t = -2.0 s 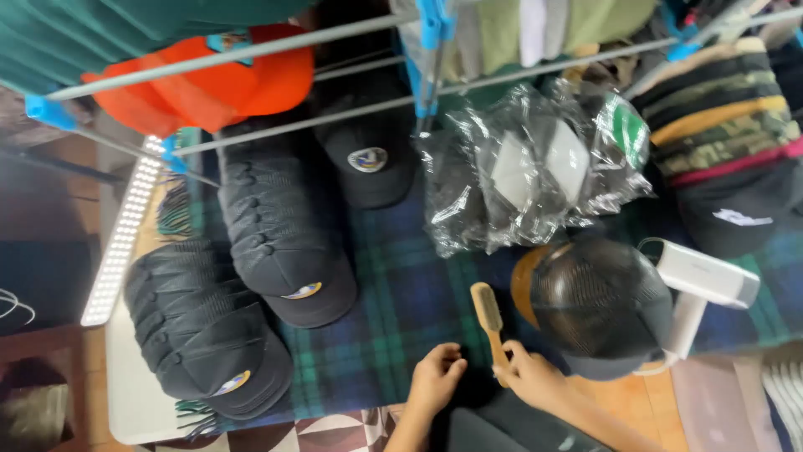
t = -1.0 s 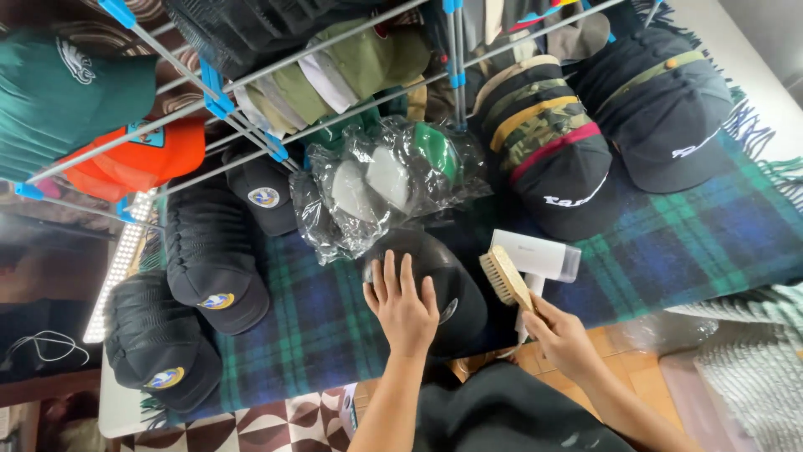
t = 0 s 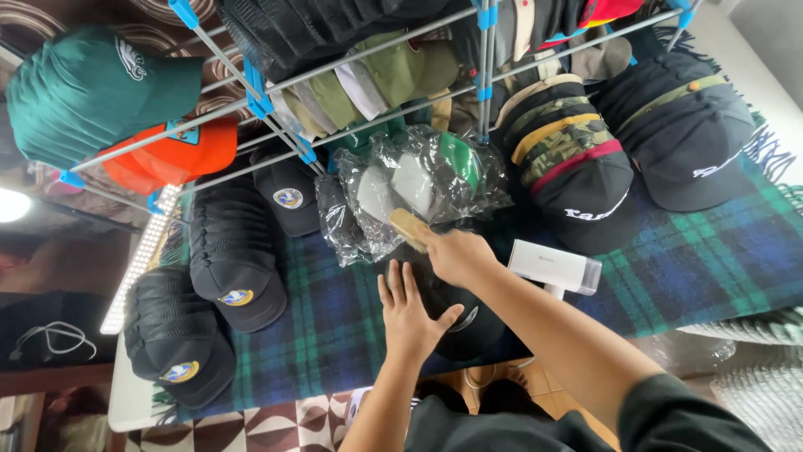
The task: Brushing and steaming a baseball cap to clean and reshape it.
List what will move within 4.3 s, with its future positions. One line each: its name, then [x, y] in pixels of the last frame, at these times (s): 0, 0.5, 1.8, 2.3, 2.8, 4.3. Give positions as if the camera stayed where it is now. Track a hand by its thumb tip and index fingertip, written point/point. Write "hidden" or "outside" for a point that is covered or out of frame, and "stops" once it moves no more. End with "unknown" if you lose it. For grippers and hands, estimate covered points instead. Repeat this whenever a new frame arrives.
wooden brush: [415, 232] [479, 310] [500, 332] [504, 292] [457, 231] [473, 240]
left hand: [463, 312]/[404, 269] [460, 315]/[412, 265] [443, 303]/[413, 267] [443, 272]/[416, 249] [445, 288]/[442, 247] [443, 280]/[437, 243]
right hand: [427, 252]/[419, 245] [493, 347]/[492, 310] [516, 361]/[509, 335] [517, 316]/[512, 290] [473, 250]/[465, 229] [490, 269]/[483, 245]

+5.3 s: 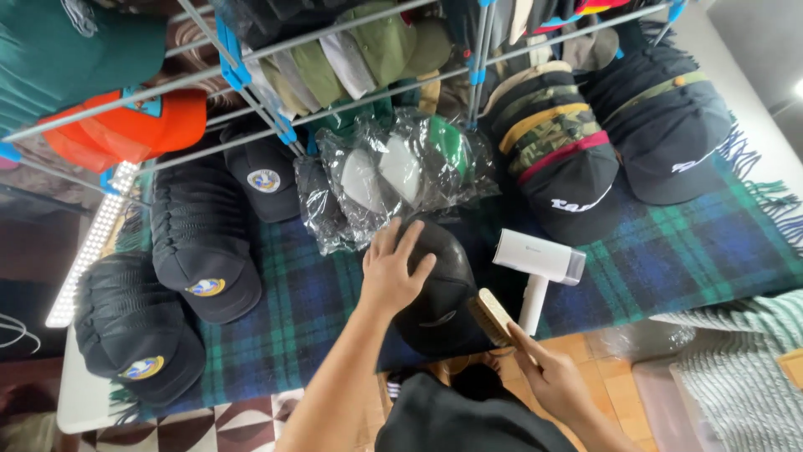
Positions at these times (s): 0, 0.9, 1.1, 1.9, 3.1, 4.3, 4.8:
black mesh baseball cap with round badge: [432, 286] [444, 283] [449, 281] [450, 281] [435, 281] [443, 276] [447, 274]
wooden brush: [498, 321] [454, 243] [490, 306] [483, 262] [473, 281] [462, 346] [471, 312]
left hand: [431, 258]/[420, 224] [428, 249]/[423, 229] [432, 248]/[425, 227] [435, 251]/[425, 229] [433, 254]/[433, 228] [416, 240]/[425, 226] [440, 262]/[429, 227]
right hand: [520, 355]/[513, 320] [473, 276]/[467, 244] [501, 340]/[501, 310] [490, 293]/[492, 267] [460, 311]/[480, 286] [444, 375]/[463, 354] [448, 345]/[469, 324]

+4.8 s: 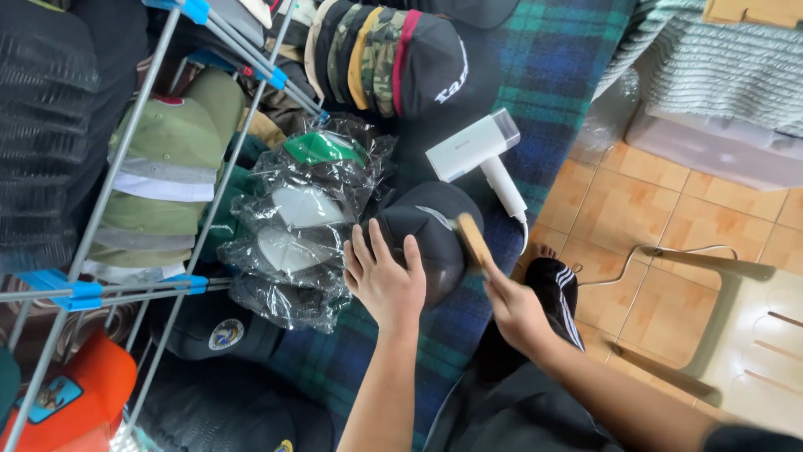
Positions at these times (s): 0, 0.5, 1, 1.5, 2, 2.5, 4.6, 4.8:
black mesh baseball cap with round badge: [424, 241] [414, 244] [411, 245] [416, 238] [420, 241] [422, 259] [428, 261] [416, 265]
wooden brush: [476, 245] [470, 210] [465, 208] [427, 188] [441, 188] [431, 191] [430, 218] [430, 218]
left hand: [408, 238]/[372, 223] [409, 240]/[374, 225] [412, 241]/[374, 225] [409, 240]/[377, 224] [414, 234]/[380, 245] [420, 255]/[404, 237] [410, 318]/[417, 296] [393, 326]/[406, 296]
right hand: [487, 287]/[484, 255] [477, 232]/[474, 207] [482, 234]/[476, 206] [469, 209]/[442, 195] [487, 203]/[459, 190] [486, 195]/[453, 183] [454, 214]/[443, 225] [442, 212]/[437, 225]

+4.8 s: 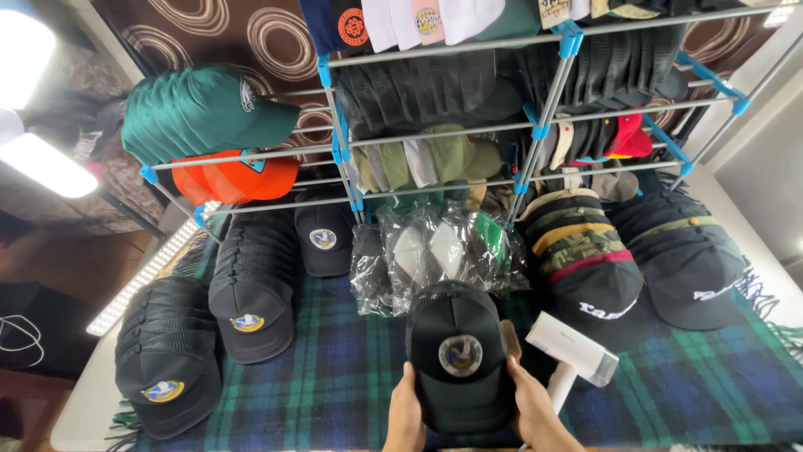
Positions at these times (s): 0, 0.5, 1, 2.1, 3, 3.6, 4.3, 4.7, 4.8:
black mesh baseball cap with round badge: [458, 355] [463, 338] [462, 343] [454, 336] [456, 364] stops
white handheld steamer: [571, 355] [571, 355] [571, 355] [571, 355] [571, 355] [574, 356] [564, 366] [556, 363] [555, 360]
left hand: [407, 362]/[429, 361] [421, 337]/[445, 324] [422, 341]/[442, 327] [417, 355]/[414, 344] [422, 390]/[427, 390] [407, 392]/[406, 383] [403, 415]/[392, 398] [455, 348]/[447, 321] [469, 346]/[463, 322]
right hand: [509, 354]/[494, 356] [507, 335]/[493, 324] [501, 339]/[485, 329] [499, 346]/[503, 326] [496, 406]/[499, 378] [557, 387]/[578, 395] [563, 409]/[565, 399] [552, 404]/[556, 390] [548, 401]/[555, 386]

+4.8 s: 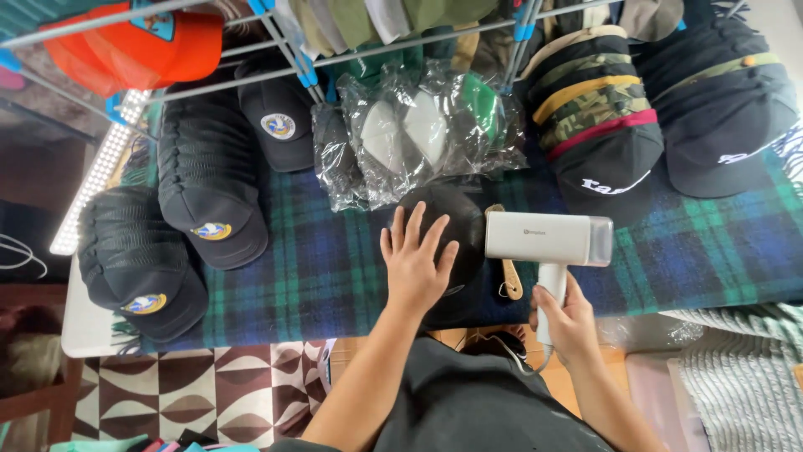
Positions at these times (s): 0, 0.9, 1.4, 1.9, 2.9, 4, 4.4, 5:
black mesh baseball cap with round badge: [442, 254] [444, 249] [443, 249] [442, 248] [427, 242] [426, 241] [435, 242] [432, 253]
white handheld steamer: [548, 246] [547, 226] [550, 235] [559, 230] [525, 210] [507, 195] [537, 223] [477, 194]
left hand: [452, 242]/[445, 216] [456, 240]/[449, 217] [454, 231]/[429, 209] [456, 240]/[455, 211] [477, 263]/[439, 208] [476, 263]/[438, 211] [478, 262]/[440, 212] [438, 262]/[416, 236]
right hand: [537, 287]/[546, 270] [542, 273]/[548, 252] [548, 282]/[559, 257] [560, 276]/[565, 253] [540, 256]/[565, 217] [536, 241]/[552, 193] [549, 251]/[549, 242] [503, 258]/[514, 202]

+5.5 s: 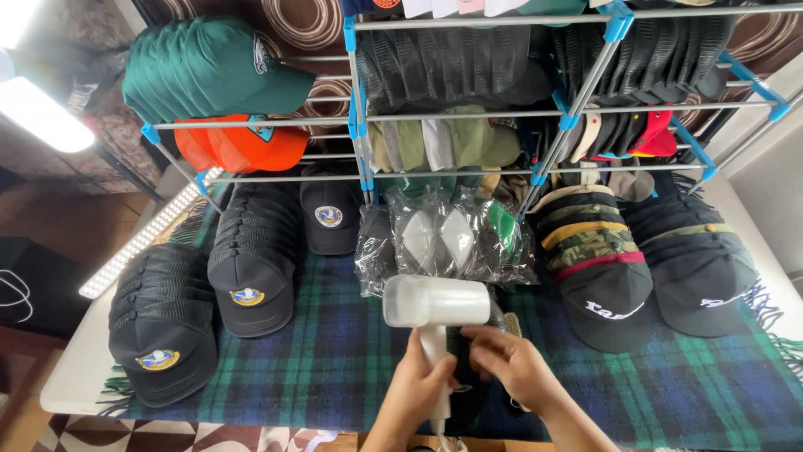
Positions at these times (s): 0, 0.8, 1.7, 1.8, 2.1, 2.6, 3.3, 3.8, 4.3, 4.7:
white handheld steamer: [435, 309] [409, 295] [410, 269] [403, 269] [424, 296] [412, 277] [384, 298] [373, 374] stops
left hand: [449, 356]/[429, 323] [406, 333]/[400, 318] [398, 306]/[388, 280] [395, 307]/[382, 280] [400, 326]/[397, 296] [410, 314]/[383, 297] [393, 342]/[365, 316] [386, 412]/[371, 401] [383, 422]/[369, 409] [384, 426]/[375, 410]
right hand: [476, 353]/[463, 334] [481, 329]/[491, 300] [491, 329]/[497, 299] [491, 330]/[496, 299] [494, 322]/[492, 295] [455, 339]/[462, 302] [459, 341]/[461, 303] [464, 332]/[462, 301] [464, 340]/[468, 310] [447, 338]/[435, 317]

